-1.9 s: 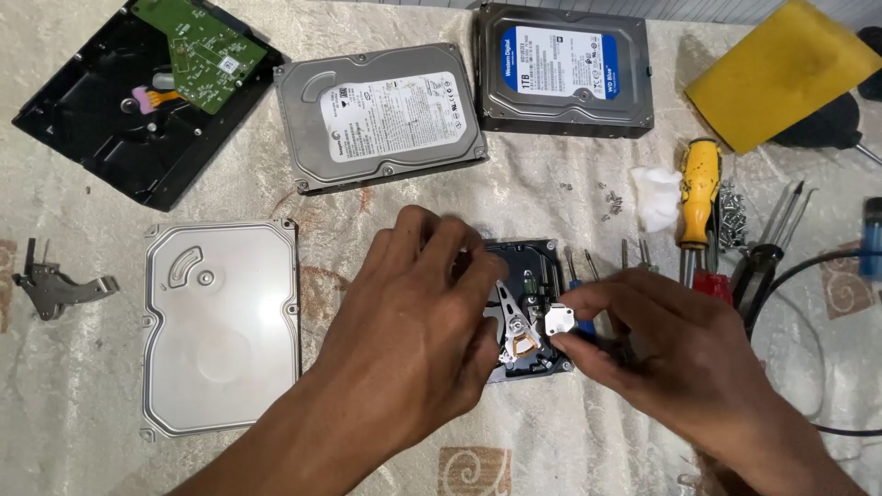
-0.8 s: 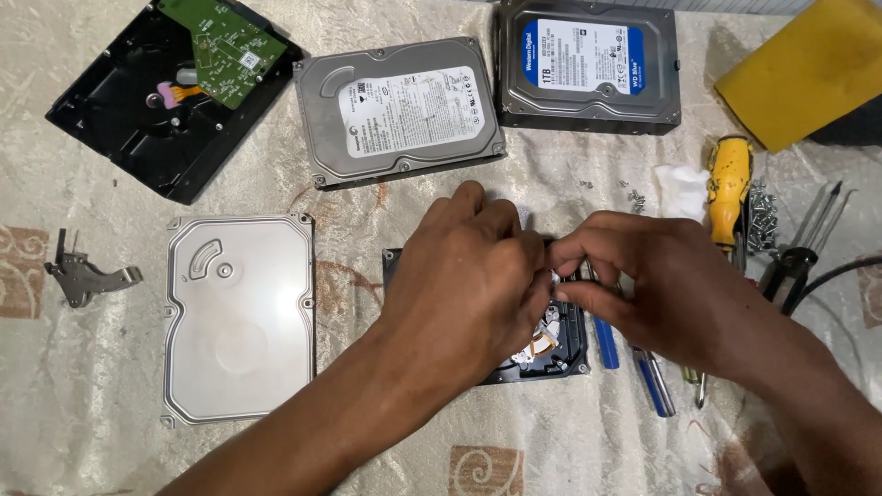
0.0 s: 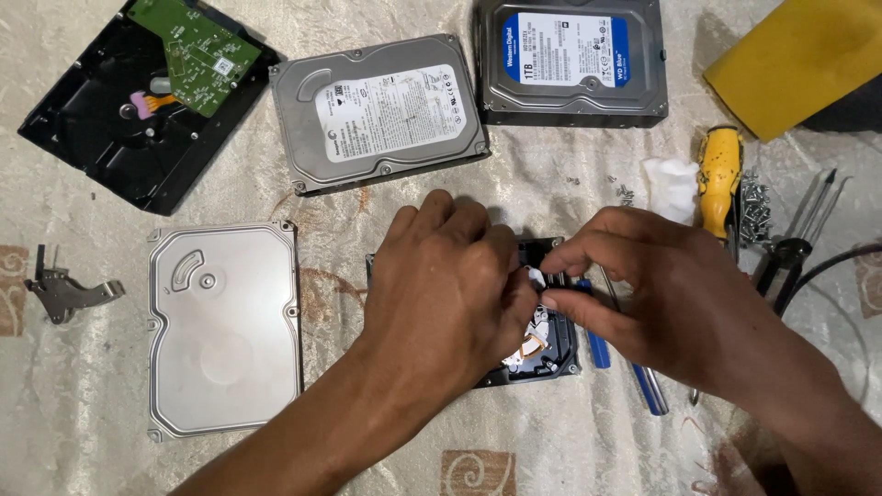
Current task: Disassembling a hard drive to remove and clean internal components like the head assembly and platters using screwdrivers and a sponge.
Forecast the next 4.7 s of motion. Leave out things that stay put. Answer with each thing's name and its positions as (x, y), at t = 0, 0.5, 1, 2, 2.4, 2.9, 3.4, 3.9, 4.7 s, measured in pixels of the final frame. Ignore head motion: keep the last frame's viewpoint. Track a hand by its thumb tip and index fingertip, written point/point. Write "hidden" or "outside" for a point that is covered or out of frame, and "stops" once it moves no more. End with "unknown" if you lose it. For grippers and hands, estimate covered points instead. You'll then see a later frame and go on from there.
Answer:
left hand: (522, 279)/(495, 269) (521, 281)/(507, 274) (529, 265)/(518, 254) (524, 289)/(505, 273) (519, 285)/(511, 271) (534, 276)/(510, 274) (531, 275)/(510, 270) (528, 281)/(507, 272) (530, 282)/(502, 271)
right hand: (552, 306)/(550, 269) (553, 294)/(551, 281) (555, 280)/(558, 279) (548, 286)/(560, 298) (566, 311)/(545, 252) (548, 315)/(546, 276) (547, 309)/(535, 269) (552, 300)/(532, 272) (553, 296)/(536, 267)

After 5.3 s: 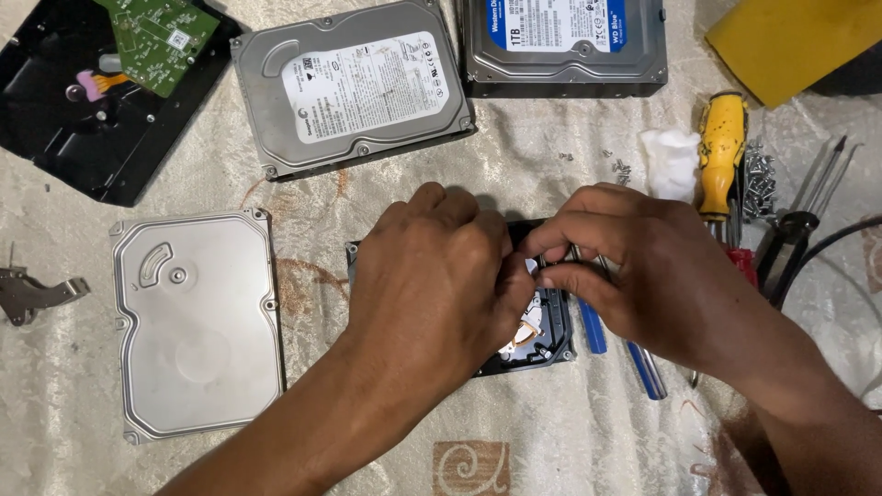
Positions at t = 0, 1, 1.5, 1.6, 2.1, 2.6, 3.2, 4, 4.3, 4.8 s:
left hand: (523, 267)/(484, 258) (511, 263)/(487, 258) (510, 254)/(496, 247) (509, 250)/(498, 245) (520, 266)/(487, 256) (514, 269)/(489, 262) (509, 267)/(502, 253) (506, 257)/(499, 251) stops
right hand: (541, 277)/(530, 252) (542, 290)/(531, 260) (539, 288)/(532, 248) (548, 274)/(540, 247) (536, 281)/(529, 255) (544, 291)/(534, 253) (535, 287)/(532, 260) (536, 284)/(539, 266) (541, 275)/(537, 262) (570, 302)/(521, 277)

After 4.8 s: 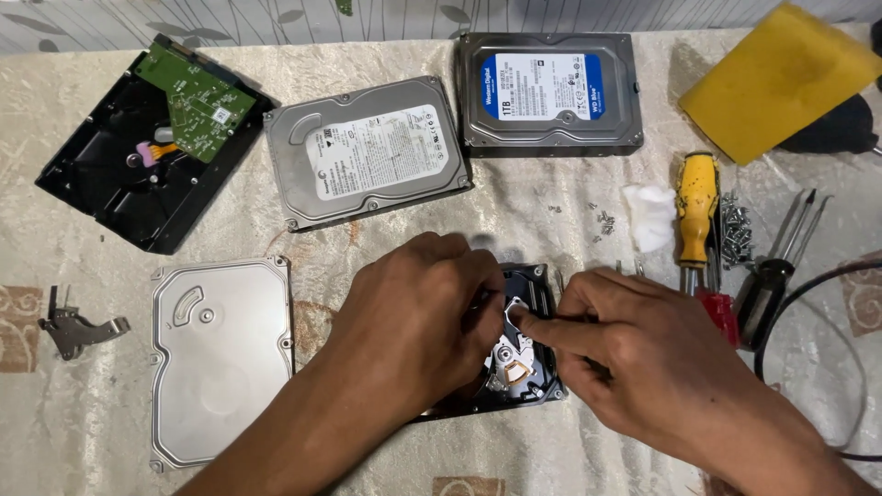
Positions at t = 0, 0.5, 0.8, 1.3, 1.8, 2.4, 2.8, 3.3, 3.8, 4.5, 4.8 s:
left hand: (496, 302)/(493, 293) (441, 350)/(481, 299) (461, 362)/(469, 331) (458, 395)/(463, 343) (473, 402)/(477, 345) (471, 434)/(471, 350) (481, 433)/(481, 334) (472, 447)/(465, 351) (477, 424)/(486, 324) (475, 412)/(480, 328) (464, 397)/(455, 357)
right hand: (560, 343)/(514, 320) (573, 344)/(511, 323) (573, 342)/(512, 323) (573, 345)/(509, 321) stops

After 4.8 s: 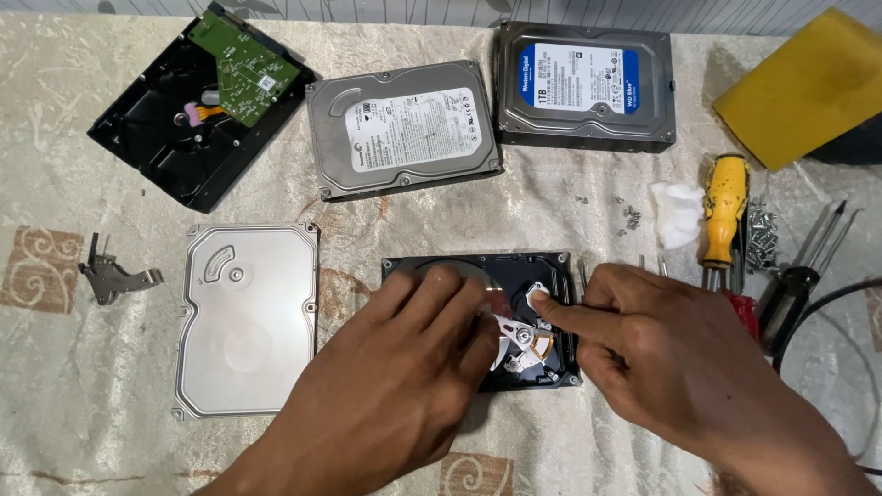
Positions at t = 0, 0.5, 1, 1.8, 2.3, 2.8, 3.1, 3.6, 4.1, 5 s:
left hand: (484, 369)/(478, 330) (478, 359)/(512, 291) (488, 348)/(474, 332) (481, 349)/(480, 316) (480, 357)/(503, 288) (482, 352)/(479, 318) (474, 389)/(466, 288) (462, 400)/(462, 312) (480, 369)/(499, 298) (477, 375)/(494, 292)

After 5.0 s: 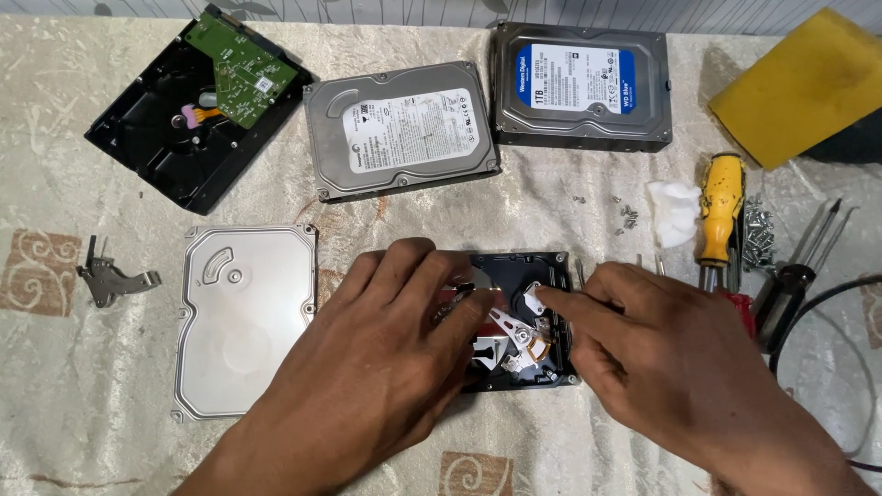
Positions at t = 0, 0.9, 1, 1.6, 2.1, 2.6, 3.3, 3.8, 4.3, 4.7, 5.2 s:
silver actuator head arm with copper coil: (518, 333) (549, 337) stops
long screwdriver with translucent blue handle: hidden (689, 358) (689, 358) (689, 358) (643, 352) (644, 354) (648, 350) (654, 356) (662, 361) (675, 366) (724, 356)
left hand: (475, 375)/(492, 292) (533, 363)/(532, 291) (534, 363)/(531, 291) (523, 365)/(518, 309) (527, 364)/(519, 307) (531, 374)/(528, 312) (526, 375)/(546, 292) (553, 197)/(570, 190) (584, 180)/(583, 203) (578, 177)/(584, 187) (615, 186)/(638, 177)
right hand: (582, 328)/(539, 289) (604, 288)/(571, 267) (620, 286)/(589, 271) (654, 279)/(632, 263) (622, 398)/(673, 404) (610, 387)/(669, 395) (629, 366)/(671, 366) (626, 374)/(673, 389) (630, 378)/(667, 375) (652, 386)/(691, 360) (696, 378)/(715, 364)

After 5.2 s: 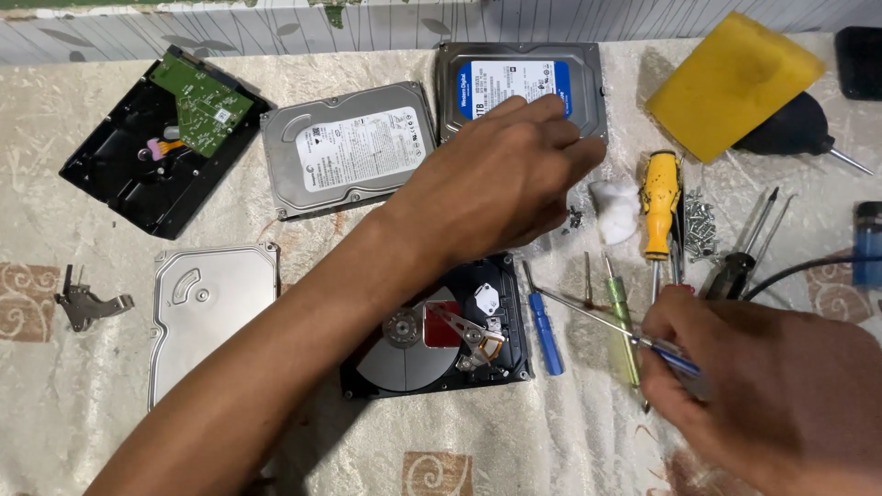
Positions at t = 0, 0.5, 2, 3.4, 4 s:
long screwdriver with translucent blue handle: (633, 335) (667, 294) (640, 366) (637, 351) (598, 379)
tiny metal screw: hidden (486, 258) (489, 314) (490, 306) hidden
left hand: (550, 185)/(568, 175) (471, 265)/(460, 258) (486, 315)/(496, 306) (481, 312)/(486, 298) (502, 330)/(516, 317)
right hand: (645, 364)/(663, 349) (745, 308)/(725, 279) (688, 393)/(636, 335) (737, 344)/(648, 338) (576, 379)/(515, 345)

